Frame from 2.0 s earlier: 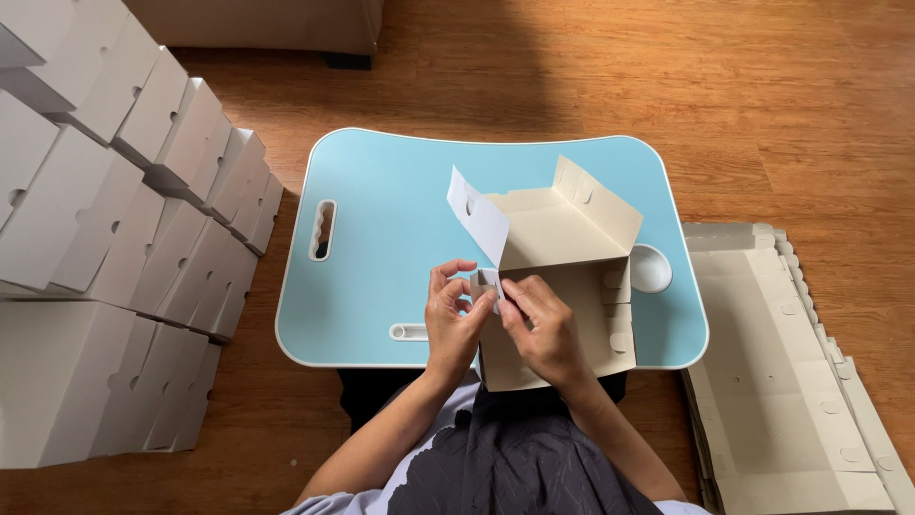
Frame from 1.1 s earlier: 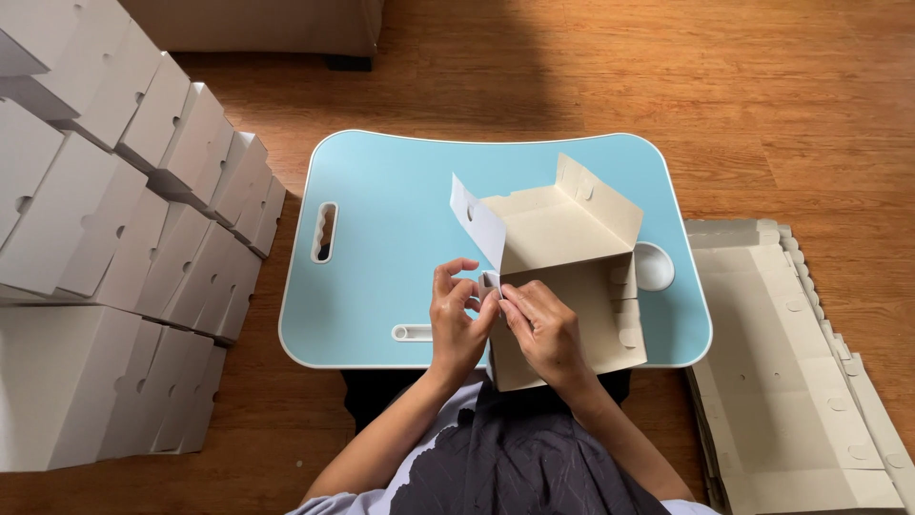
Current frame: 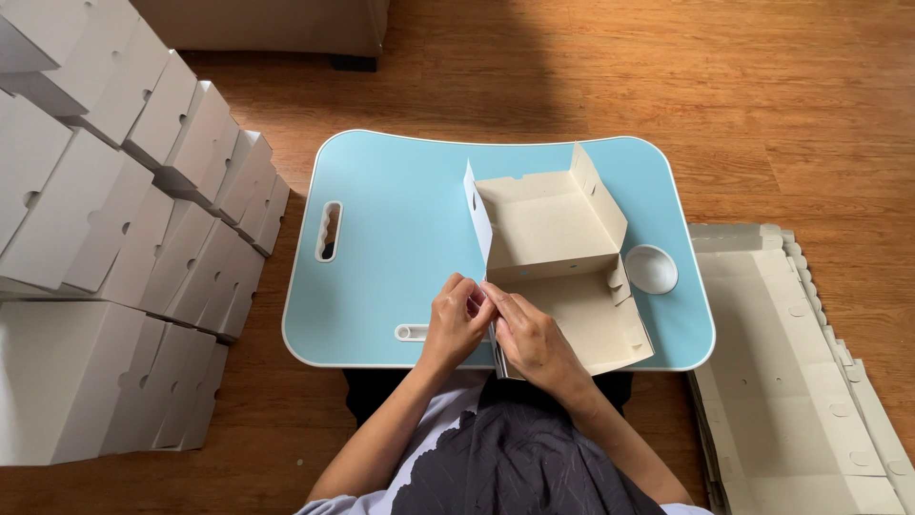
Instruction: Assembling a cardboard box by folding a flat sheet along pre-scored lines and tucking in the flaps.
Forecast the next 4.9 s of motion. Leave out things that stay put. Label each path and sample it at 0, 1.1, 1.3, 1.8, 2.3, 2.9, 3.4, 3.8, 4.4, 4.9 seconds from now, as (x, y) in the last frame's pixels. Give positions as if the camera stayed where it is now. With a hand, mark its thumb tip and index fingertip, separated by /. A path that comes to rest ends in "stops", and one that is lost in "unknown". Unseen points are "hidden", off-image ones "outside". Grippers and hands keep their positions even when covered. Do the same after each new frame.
white cardboard box: (555, 275) (524, 256) (525, 252) (541, 242) (538, 230) (534, 236) (521, 253) (497, 260) (502, 262) (505, 265)
left hand: (490, 296)/(479, 310) (448, 276)/(451, 232) (471, 254)/(441, 220) (483, 202)/(447, 171) (473, 215)/(457, 169) (582, 288)/(573, 239) (544, 295)/(552, 307) (539, 288)/(562, 287) (552, 299)/(559, 301) (570, 312)/(574, 309)
right hand: (499, 319)/(479, 281) (594, 207)/(593, 175) (616, 206)/(600, 178) (624, 211)/(613, 165) (589, 232)/(609, 183) (567, 248)/(612, 199) (576, 298)/(611, 271) (569, 298)/(583, 293) (578, 321)/(581, 318) (581, 309)/(591, 318)

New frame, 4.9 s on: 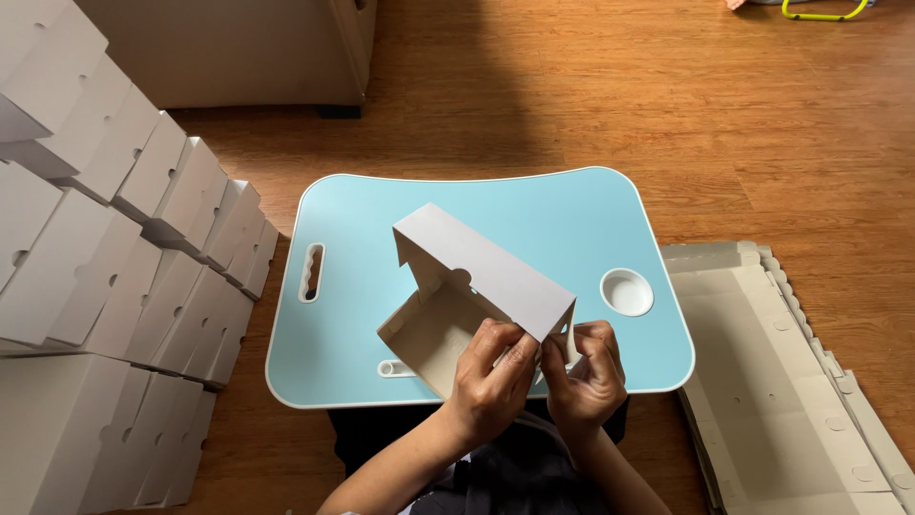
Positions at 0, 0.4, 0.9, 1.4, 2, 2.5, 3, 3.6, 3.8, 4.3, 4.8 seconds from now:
white cardboard box: (472, 298) (475, 294) (465, 301) (465, 298) (471, 297) (513, 319) (549, 339) (561, 343) (560, 337) (566, 336) (570, 337)
left hand: (532, 340)/(536, 336) (525, 335)/(533, 338) (525, 338)/(530, 346) (521, 334)/(531, 338) (519, 352)/(547, 337) (453, 302)/(426, 245) (497, 338)/(485, 313) (518, 356)/(511, 359) (510, 367)/(516, 354) (497, 354)/(511, 355) (502, 355)/(512, 357)
right hand: (550, 336)/(560, 344) (546, 343)/(547, 344) (548, 342)/(560, 351) (540, 349)/(540, 342) (535, 343)/(560, 332) (600, 326)/(619, 307) (531, 399)/(556, 352) (552, 363)/(547, 354) (543, 354)/(547, 350) (536, 352)/(543, 349) (548, 365)/(545, 353)

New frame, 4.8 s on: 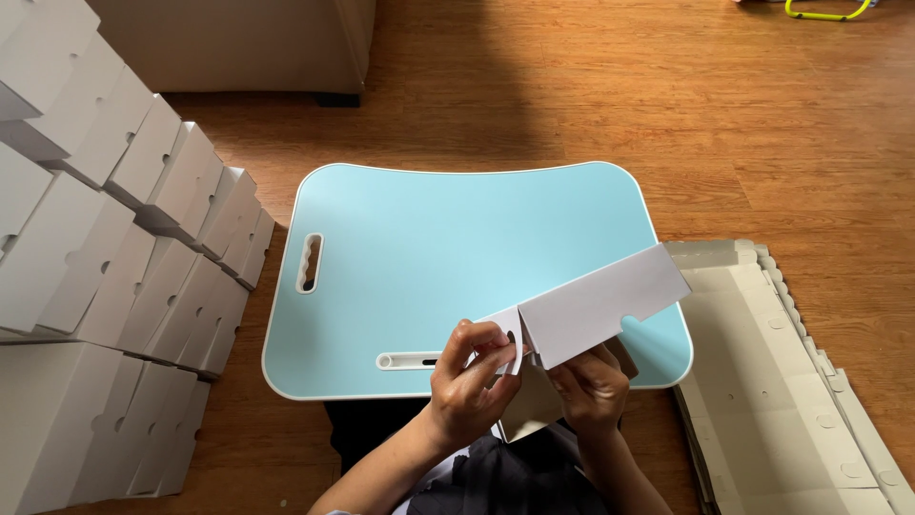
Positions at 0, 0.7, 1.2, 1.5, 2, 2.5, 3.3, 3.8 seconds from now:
white cardboard box: (573, 333) (586, 338) (571, 326) (535, 297) (516, 243) (504, 234) (514, 233) (512, 225)
left hand: (506, 350)/(516, 352) (527, 361)/(517, 362) (516, 337)/(491, 334) (470, 281)/(447, 284) (471, 242)/(455, 195) (451, 216)/(441, 193) (459, 238)/(442, 195) (432, 218)/(441, 205)
right hand: (550, 361)/(547, 348) (542, 356)/(549, 343) (526, 357)/(514, 336) (609, 318)/(599, 312) (539, 237)/(547, 225) (552, 208)/(549, 220) (558, 204)/(553, 215) (563, 209)/(558, 223)

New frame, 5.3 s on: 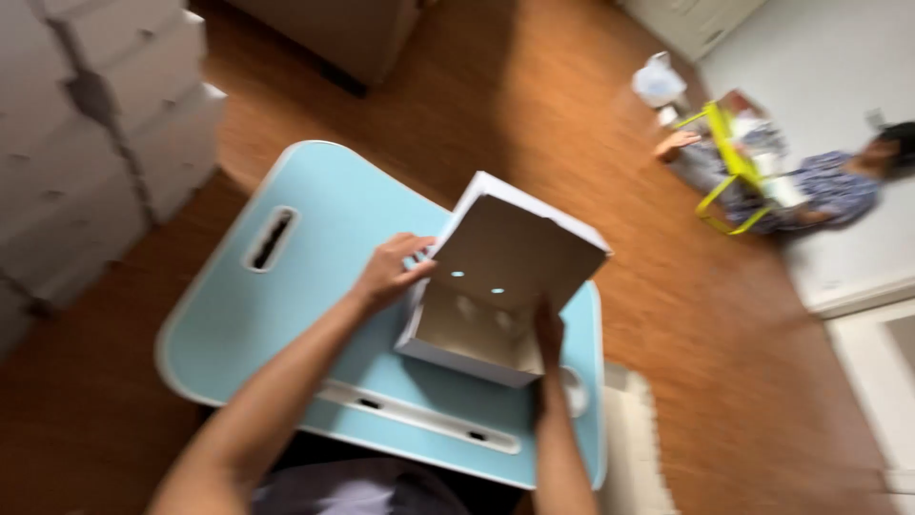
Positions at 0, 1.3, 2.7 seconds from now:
white cardboard box: (493, 282) (444, 266) (453, 298)
left hand: (434, 261)/(433, 239) (364, 250)/(371, 211) (370, 246)/(375, 204)
right hand: (538, 301)/(536, 300) (514, 264)/(504, 249) (537, 265)/(535, 232)

